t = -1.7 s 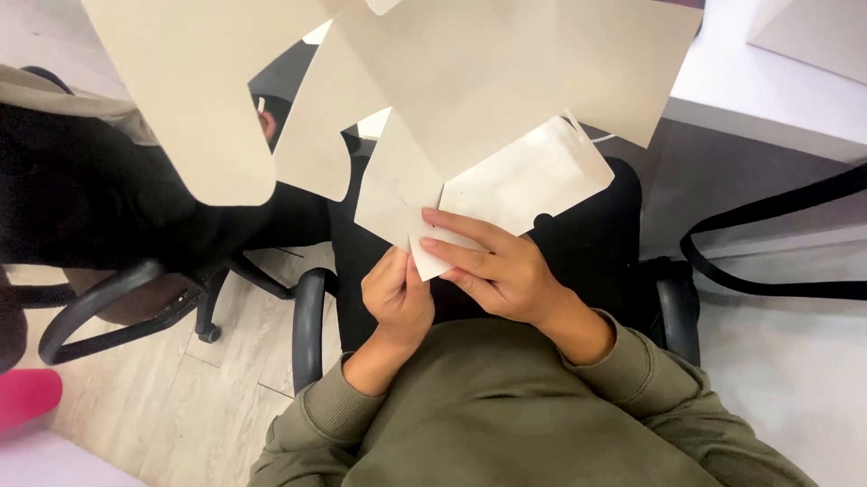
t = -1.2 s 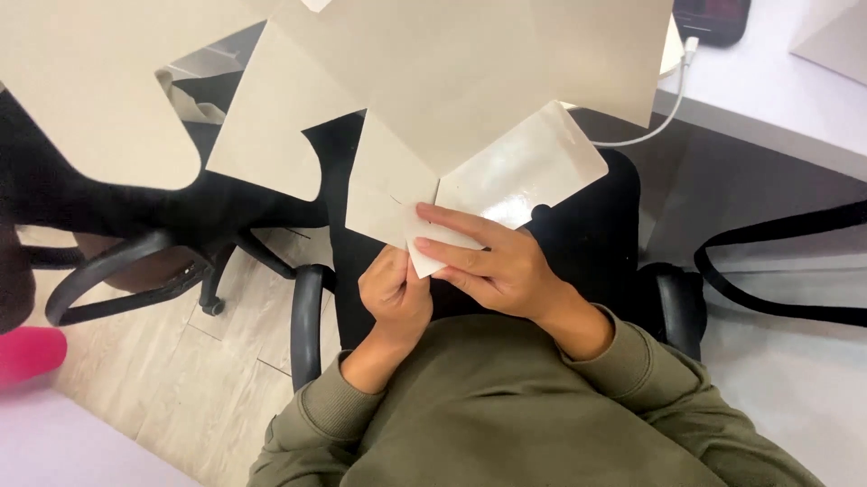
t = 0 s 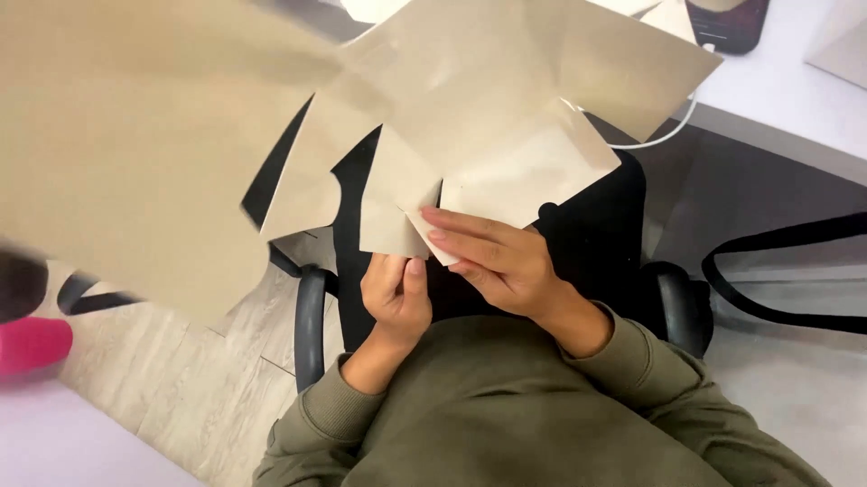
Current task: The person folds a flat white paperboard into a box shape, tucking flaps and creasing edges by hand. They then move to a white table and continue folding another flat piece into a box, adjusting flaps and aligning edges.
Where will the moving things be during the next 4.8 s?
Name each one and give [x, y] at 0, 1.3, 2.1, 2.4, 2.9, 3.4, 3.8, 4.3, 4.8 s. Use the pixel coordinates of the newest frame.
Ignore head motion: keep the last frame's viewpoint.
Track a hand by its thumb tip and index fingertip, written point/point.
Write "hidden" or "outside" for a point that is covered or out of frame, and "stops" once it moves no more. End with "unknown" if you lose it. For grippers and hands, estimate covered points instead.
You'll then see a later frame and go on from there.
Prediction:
white paperboard box with window lid: [352, 95] [225, 178] [291, 124] [305, 119] [263, 140] [207, 176] [248, 165] [315, 137] [324, 148]
left hand: [411, 266]/[410, 241] [389, 252]/[348, 229] [377, 237]/[343, 230] [384, 237]/[360, 241] [354, 251]/[322, 261] [275, 305]/[238, 300] [364, 258]/[323, 256] [436, 251]/[407, 236] [454, 251]/[452, 238]
right hand: [452, 263]/[427, 238] [437, 301]/[414, 290] [476, 284]/[454, 270] [506, 288]/[480, 273] [498, 274]/[474, 270] [449, 285]/[445, 281] [453, 258]/[442, 271] [501, 243]/[482, 259] [518, 234]/[500, 246]

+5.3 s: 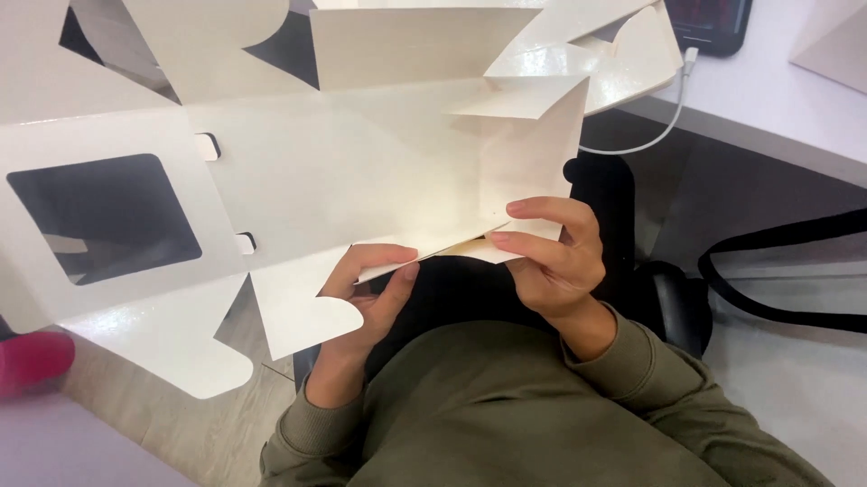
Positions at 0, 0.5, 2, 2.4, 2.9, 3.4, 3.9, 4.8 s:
white paperboard box with window lid: [278, 176] [230, 229] [282, 182] [264, 197] [214, 230] [243, 211] [294, 174] [260, 196]
left hand: [411, 268]/[405, 257] [386, 283]/[375, 274] [417, 263]/[421, 251] [397, 266]/[406, 253] [364, 268]/[368, 263] [379, 264]/[385, 261] [424, 251]/[430, 245] [393, 264]/[366, 231]
right hand: [499, 241]/[493, 246] [424, 250]/[417, 261] [525, 230]/[490, 243] [503, 225]/[466, 243] [447, 233]/[415, 253] [460, 236]/[432, 252] [491, 233]/[461, 235] [456, 265]/[442, 257]

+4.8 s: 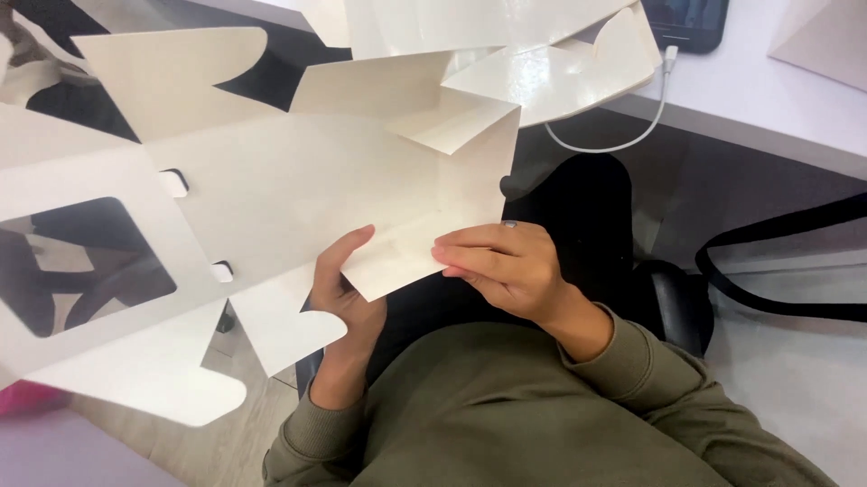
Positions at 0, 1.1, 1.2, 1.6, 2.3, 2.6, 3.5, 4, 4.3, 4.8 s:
white paperboard box with window lid: [257, 203] [174, 188] [196, 167] [351, 123] [278, 142] [254, 165] [319, 114] [359, 90] [333, 107] [261, 140]
left hand: [389, 266]/[362, 235] [317, 297]/[197, 239] [312, 294]/[218, 223] [395, 271]/[275, 174] [393, 291]/[270, 217] [424, 331]/[274, 243] [390, 256]/[338, 209] [371, 254]/[355, 220] [380, 240]/[341, 206] [321, 248]/[288, 217]
right hand: [449, 264]/[436, 256] [470, 249]/[478, 225] [488, 246]/[515, 201] [549, 270]/[588, 164] [461, 259]/[438, 201] [474, 236]/[440, 184] [496, 247]/[486, 181] [502, 284]/[498, 191] [479, 288]/[472, 216] [422, 282]/[424, 218]

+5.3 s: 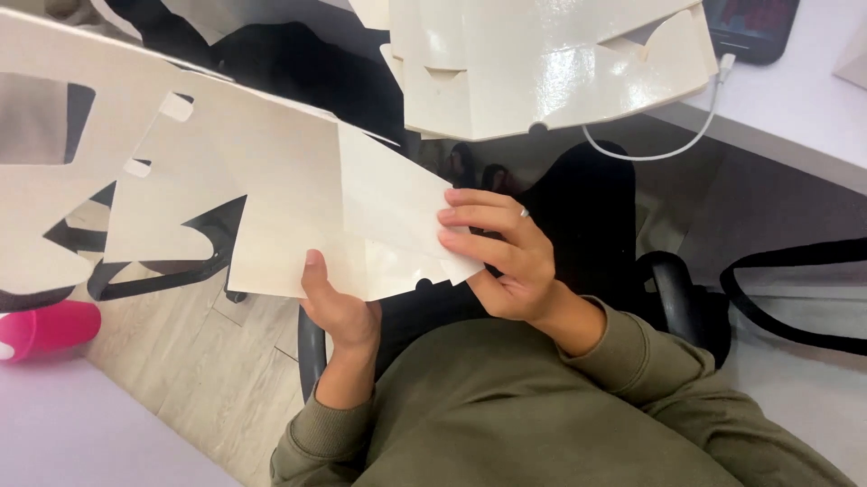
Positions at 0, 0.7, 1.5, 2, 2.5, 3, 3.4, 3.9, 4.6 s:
white paperboard box with window lid: [224, 162] [378, 76] [365, 67] [318, 89] [244, 135] [247, 141] [299, 106] [413, 49] [389, 79]
left hand: [317, 250]/[299, 215] [410, 229]/[416, 187] [413, 224]/[393, 174] [379, 237]/[357, 189] [340, 267]/[304, 230] [342, 269]/[305, 227] [366, 247]/[336, 202] [432, 221]/[419, 169] [432, 228]/[402, 180]
right hand: [452, 248]/[440, 243] [586, 272]/[582, 254] [567, 234]/[522, 227] [507, 229]/[481, 216] [476, 233]/[439, 212] [474, 234]/[439, 225] [494, 241]/[487, 225] [600, 258]/[569, 248] [571, 235]/[550, 227]

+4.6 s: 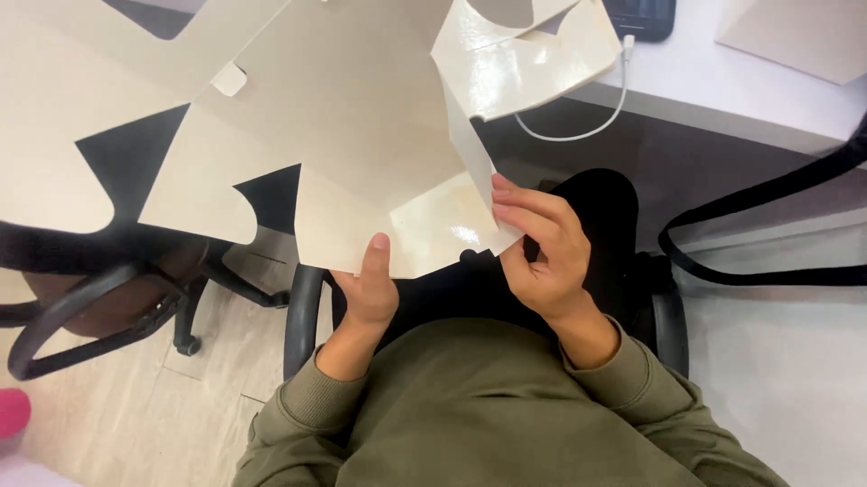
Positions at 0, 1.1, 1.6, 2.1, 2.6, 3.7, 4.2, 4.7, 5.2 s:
white paperboard box with window lid: [312, 88] [163, 178] [188, 155] [281, 92] [310, 83] [172, 167] [225, 149] [333, 104] [259, 40]
left hand: [380, 232]/[342, 189] [293, 296]/[240, 263] [307, 276]/[258, 244] [359, 239]/[320, 200] [375, 236]/[341, 193] [301, 288]/[253, 255] [322, 275]/[277, 237] [382, 241]/[345, 193] [335, 209]/[277, 158]
right hand: [513, 216]/[492, 210] [399, 239]/[375, 257] [414, 226]/[398, 230] [497, 219]/[474, 207] [515, 220]/[485, 207] [412, 250]/[380, 248] [450, 255]/[423, 209] [507, 248]/[513, 200] [647, 122]/[667, 52]

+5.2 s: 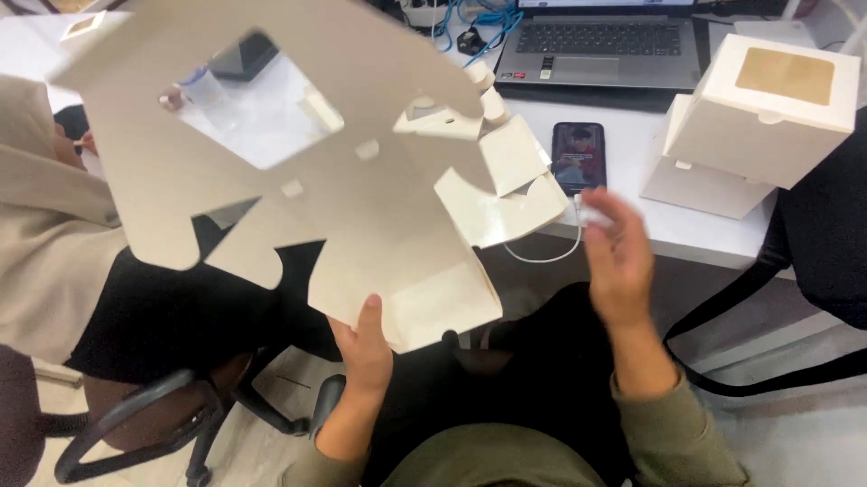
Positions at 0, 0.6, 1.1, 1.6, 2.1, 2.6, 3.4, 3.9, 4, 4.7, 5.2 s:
white paperboard box with window lid: [339, 196] [285, 229] [257, 256] [206, 255] [273, 187] [320, 81] [167, 111] [15, 39] [36, 59] outside outside
left hand: [374, 302]/[336, 268] [340, 323]/[311, 294] [296, 341]/[268, 312] [223, 330]/[198, 313] [218, 227]/[222, 220] [278, 108]/[285, 117] [11, 204]/[76, 175] outside outside outside outside
right hand: [586, 236]/[592, 196] [556, 176]/[611, 119] unknown

